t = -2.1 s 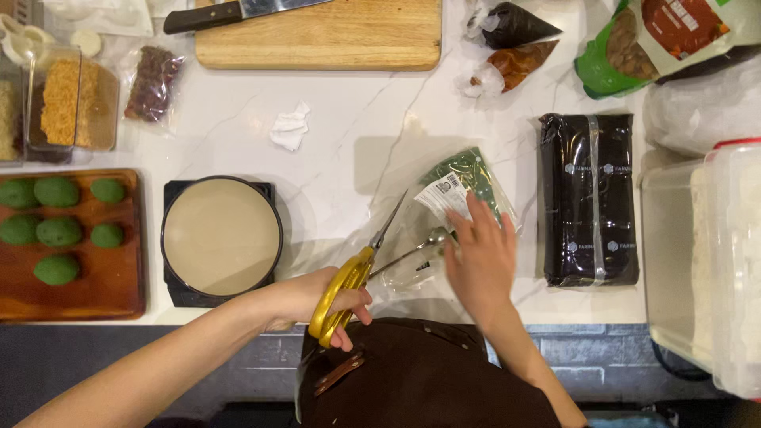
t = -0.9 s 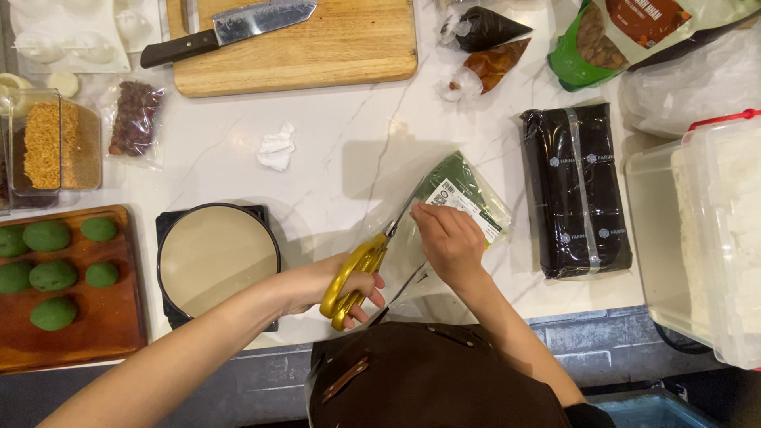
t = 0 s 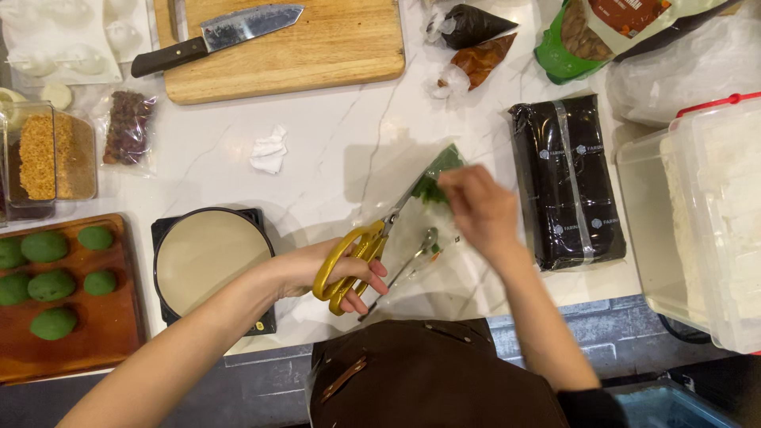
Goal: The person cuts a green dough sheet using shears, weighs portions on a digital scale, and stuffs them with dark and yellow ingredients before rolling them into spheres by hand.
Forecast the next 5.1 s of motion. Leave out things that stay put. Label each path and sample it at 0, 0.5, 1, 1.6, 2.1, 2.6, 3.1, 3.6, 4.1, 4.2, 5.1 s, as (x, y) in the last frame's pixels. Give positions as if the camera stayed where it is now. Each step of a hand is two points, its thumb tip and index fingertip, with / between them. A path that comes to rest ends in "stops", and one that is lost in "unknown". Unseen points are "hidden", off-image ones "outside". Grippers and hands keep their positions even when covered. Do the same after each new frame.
gold-handled shears: (378, 229) (375, 221) (372, 228) (373, 220) (369, 217) (373, 214) (371, 211) (370, 204) (330, 184) (318, 178) (333, 139)
clear plastic piece with white label: (458, 202) (441, 182) (432, 198) (426, 201) (420, 201) (419, 200) (418, 202) (420, 200) (485, 129) (469, 122) (488, 116)
clear plastic wrapper: (422, 226) (416, 217) (411, 225) (408, 227) (405, 228) (404, 227) (403, 227) (402, 225) (399, 219) stops
left hand: (368, 272)/(376, 271) (367, 257)/(379, 262) (370, 263)/(377, 265) (368, 256)/(374, 257) (366, 257)/(368, 253) (370, 249)/(372, 255) (369, 249)/(368, 251) (365, 240)/(364, 245) (335, 211)/(310, 211) (325, 208)/(302, 201) (315, 155)/(313, 133)
right hand: (448, 187)/(448, 183) (422, 204)/(428, 200) (408, 220)/(415, 219) (408, 225)/(413, 226) (410, 227)/(412, 226) (408, 230)/(410, 229) (405, 232)/(410, 231) (413, 232)/(416, 229) (494, 79)/(500, 63) (494, 88)/(487, 56) (461, 174)/(456, 156)

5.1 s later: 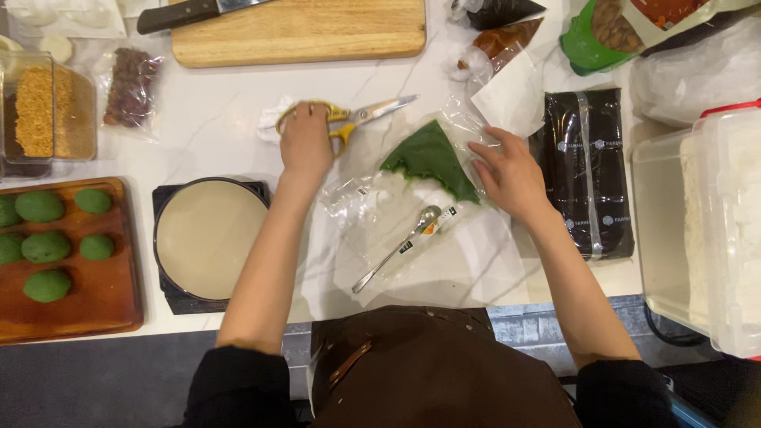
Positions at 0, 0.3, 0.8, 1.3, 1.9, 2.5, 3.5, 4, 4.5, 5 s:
metal spoon: (398, 247) (398, 247) (404, 246) (418, 225) (437, 196) (449, 190) (432, 197) (430, 201) (421, 215) (438, 229)
green dough portion: hidden hidden hidden hidden hidden hidden hidden (467, 189) (495, 176) (277, 219)
clear plastic wrapper: (407, 204) (407, 204) (407, 204) (418, 205) (421, 213) stops
left hand: (325, 136)/(324, 113) (340, 154)/(339, 139) (383, 273)/(377, 267) (408, 250)/(421, 205) (413, 236)/(427, 194) (425, 238)/(435, 193) (413, 239)/(422, 199) (404, 235)/(421, 207) (408, 250)/(421, 213) (419, 262)/(435, 235)
right hand: (476, 166)/(472, 147) (480, 183)/(477, 165) (461, 196)/(474, 163) (460, 212)/(477, 157) (467, 222)/(471, 161) (470, 162)/(456, 141) (448, 160)/(426, 153) (452, 204)/(482, 161) (483, 192)/(501, 165) (284, 242)/(264, 202)

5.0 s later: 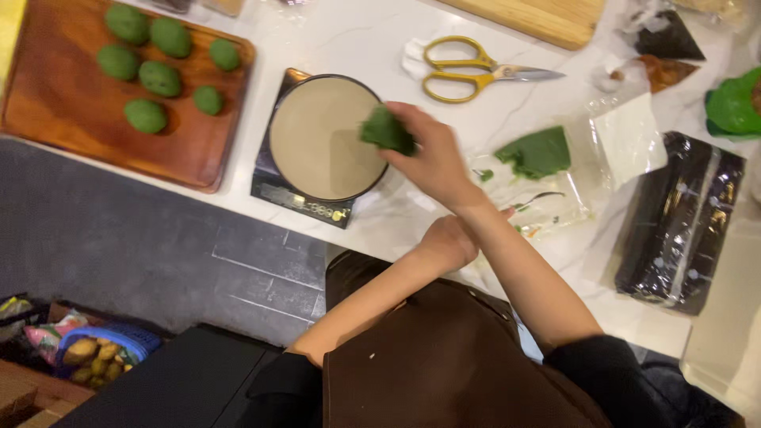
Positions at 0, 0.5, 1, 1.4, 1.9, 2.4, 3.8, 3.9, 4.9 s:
metal spoon: (523, 204) (501, 198) (478, 191) (470, 191) (477, 198) (458, 189) (442, 193) (445, 178) (445, 178)
green dough portion: (388, 130) (342, 122) (342, 122) (342, 122) (342, 122) (342, 122) (342, 122) (342, 122) (335, 122)
left hand: (479, 233)/(505, 214) (455, 233)/(483, 205) (440, 230)/(465, 196) (437, 231)/(457, 200) (446, 229)/(463, 203) (430, 223)/(442, 197) (375, 226)/(388, 207) (304, 205)/(308, 182) (239, 67)/(246, 47)
right hand: (384, 154)/(388, 107) (433, 185)/(459, 96) (522, 207)/(534, 186) (517, 230)/(520, 224) (517, 210)/(520, 205) (491, 181)/(492, 171) (477, 161)/(492, 129) (462, 152)/(476, 119) (339, 139)/(342, 113)

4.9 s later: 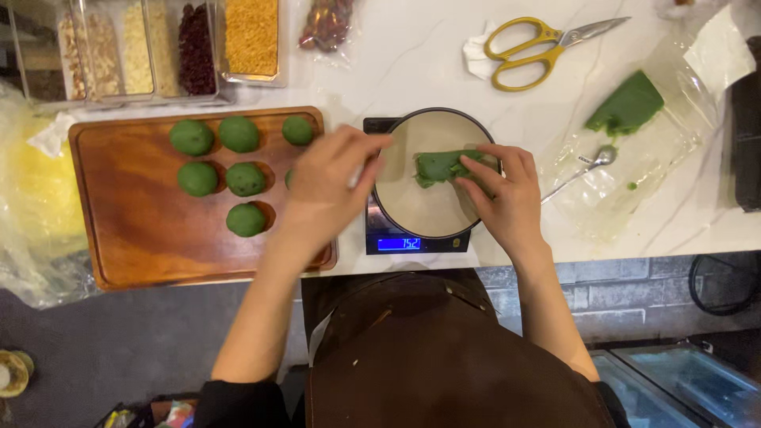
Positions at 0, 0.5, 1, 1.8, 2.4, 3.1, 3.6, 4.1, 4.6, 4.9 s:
left hand: (379, 161)/(387, 139) (472, 183)/(475, 150) (439, 163)/(441, 145) (326, 152)/(322, 114) (211, 149)/(202, 123) (209, 62)/(205, 45) (213, 56)/(207, 34) (221, 66)/(211, 61) (172, 56)/(162, 44) (254, 81)/(252, 68)
right hand: (462, 182)/(463, 157) (478, 170)/(477, 160) (471, 168)/(469, 156) (642, 157)/(654, 137) (523, 166)/(527, 151) (482, 171)/(490, 150) (479, 172)/(486, 148) (467, 192)/(468, 171) (444, 201)/(449, 167) (458, 195)/(466, 163)

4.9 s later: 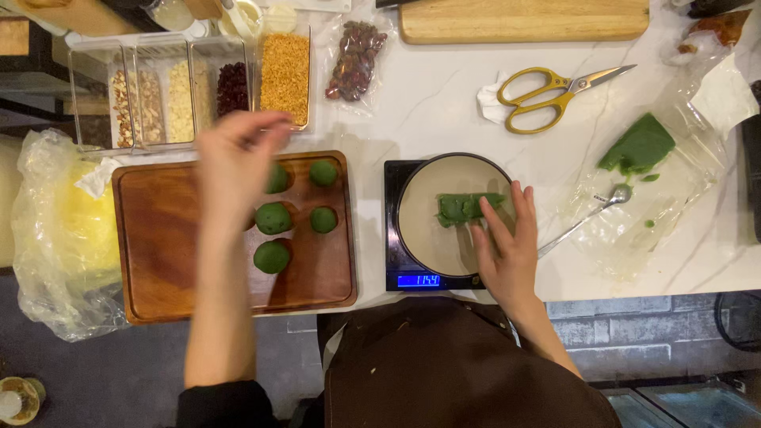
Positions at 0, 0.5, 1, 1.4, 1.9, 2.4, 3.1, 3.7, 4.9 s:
left hand: (286, 130)/(284, 118) (466, 217)/(472, 201) (469, 216)/(477, 203) (460, 218)/(470, 203) (452, 226)/(460, 207) (424, 218)/(438, 196) (237, 122)/(230, 107) (219, 106)/(220, 99) (406, 186)/(411, 159)
right hand: (474, 230)/(481, 199) (488, 226)/(488, 204) (473, 229)/(476, 207) (470, 230)/(476, 206) (469, 230)/(470, 210) (489, 225)/(484, 215) (518, 203)/(509, 204) (512, 209)/(508, 202) (479, 232)/(476, 219)

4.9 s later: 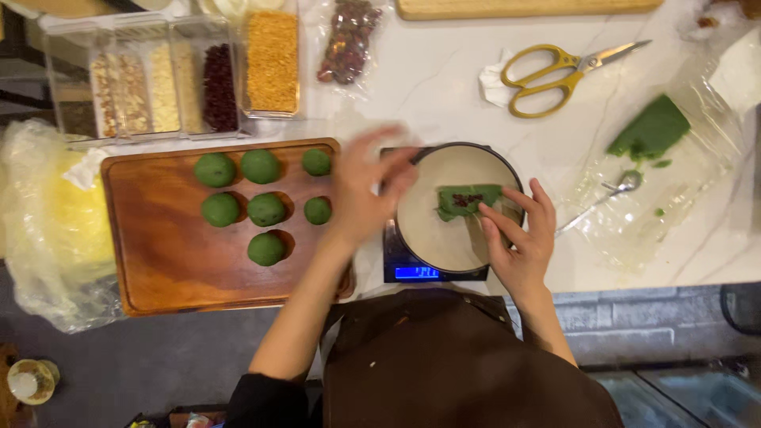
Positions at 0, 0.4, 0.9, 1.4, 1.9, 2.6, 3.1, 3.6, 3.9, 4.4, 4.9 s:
green dough portion: (467, 201) (467, 201) (467, 201) (467, 201) (467, 201) (493, 195) (496, 194) (487, 194) (480, 196) stops
pinch of yellow crumbs: hidden hidden hidden (280, 68) (442, 159) hidden hidden (492, 196) stops
left hand: (410, 172)/(416, 144) (292, 81)/(285, 61) (287, 77)/(283, 77) (277, 75)/(275, 74) (439, 168)/(438, 159) (489, 205)/(488, 202) (483, 212)/(494, 191) (481, 207)/(488, 187) (466, 217)/(469, 188) (460, 219)/(469, 189) (459, 216)/(449, 188)
right hand: (486, 221)/(484, 208) (488, 222)/(491, 207) (489, 218)/(492, 202) (469, 228)/(474, 198) (497, 218)/(506, 194) (507, 221)/(507, 199) (497, 221)/(497, 204) (504, 220)/(505, 202) (488, 219)/(492, 198) (490, 221)/(498, 197) (480, 226)/(483, 204)

